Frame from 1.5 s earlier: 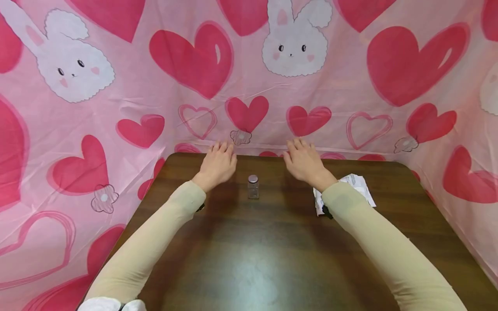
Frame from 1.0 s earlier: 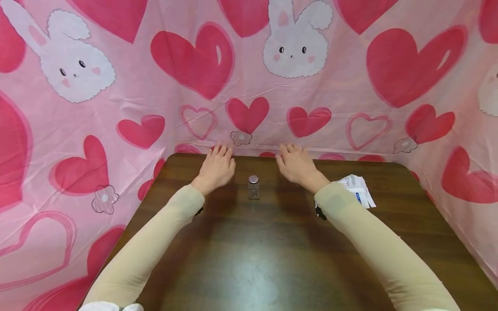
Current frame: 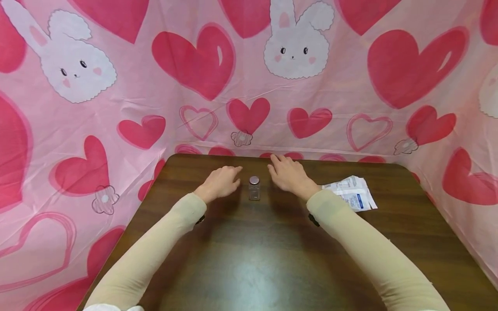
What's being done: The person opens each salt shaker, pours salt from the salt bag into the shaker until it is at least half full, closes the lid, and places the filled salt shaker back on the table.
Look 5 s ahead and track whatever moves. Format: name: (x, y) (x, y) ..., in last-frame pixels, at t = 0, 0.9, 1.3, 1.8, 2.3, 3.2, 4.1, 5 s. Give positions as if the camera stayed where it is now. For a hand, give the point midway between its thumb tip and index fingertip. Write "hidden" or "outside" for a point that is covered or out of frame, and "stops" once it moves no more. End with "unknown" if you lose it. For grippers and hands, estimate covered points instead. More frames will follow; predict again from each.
left hand: (241, 175) (251, 189) (255, 192) stops
right hand: (270, 162) (259, 171) (256, 179) (252, 181) stops

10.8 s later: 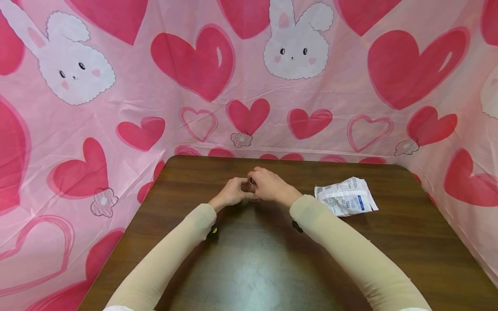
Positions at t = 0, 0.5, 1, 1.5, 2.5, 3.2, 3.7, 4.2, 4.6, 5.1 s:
silver salt shaker lid: (253, 181) (254, 181) (253, 181) (254, 181) (260, 181) (267, 184) (271, 187) (273, 189) (276, 191) (280, 195)
left hand: (257, 193) (256, 192) (258, 192) (257, 192) (259, 192) (257, 190) (250, 192) (245, 198) stops
right hand: (250, 187) (248, 186) (251, 186) (251, 185) (256, 185) (263, 186) (267, 190) (270, 192) (273, 195) (277, 198)

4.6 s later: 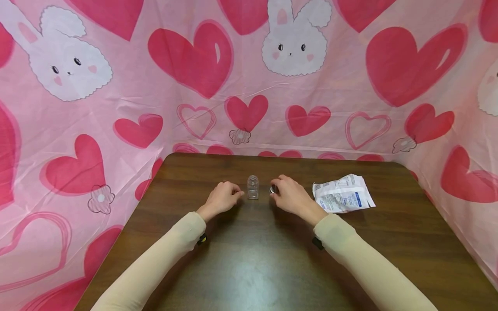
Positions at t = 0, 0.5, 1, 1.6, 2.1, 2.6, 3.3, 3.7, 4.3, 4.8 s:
silver salt shaker lid: (274, 188) (278, 192) (282, 197) (290, 202) (298, 207) (306, 209) (315, 213) (323, 217) (334, 229) (341, 234)
right hand: (271, 192) (275, 196) (280, 200) (288, 204) (295, 210) (302, 212) (312, 215) (320, 221) (331, 233) (339, 239)

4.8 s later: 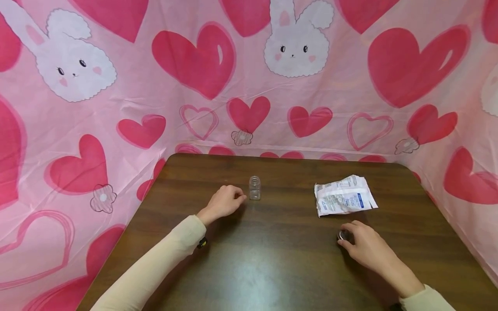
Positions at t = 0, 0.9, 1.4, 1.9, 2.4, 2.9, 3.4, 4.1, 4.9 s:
silver salt shaker lid: (344, 235) (353, 244) (358, 248) (362, 250) (363, 251) (363, 251) (363, 251) (363, 251) hidden
left hand: (245, 201) (245, 201) (246, 201) (246, 201) (246, 203) (248, 204) (248, 203) (249, 198) (270, 198)
right hand: (341, 240) (350, 248) (355, 251) (358, 254) (359, 256) (360, 255) (359, 255) (354, 247) (340, 244)

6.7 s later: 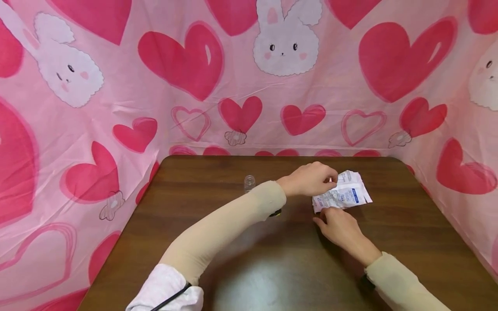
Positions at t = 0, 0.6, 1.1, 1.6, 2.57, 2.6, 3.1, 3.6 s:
white and blue salt bag: (342, 191) (342, 191) (342, 191) (353, 198) (347, 195) (347, 195) (340, 193) (334, 190)
left hand: (338, 187) (368, 183) (379, 190) (374, 194) (362, 190) (363, 190) (359, 184) (353, 180)
right hand: (321, 225) (320, 219) (322, 213) stops

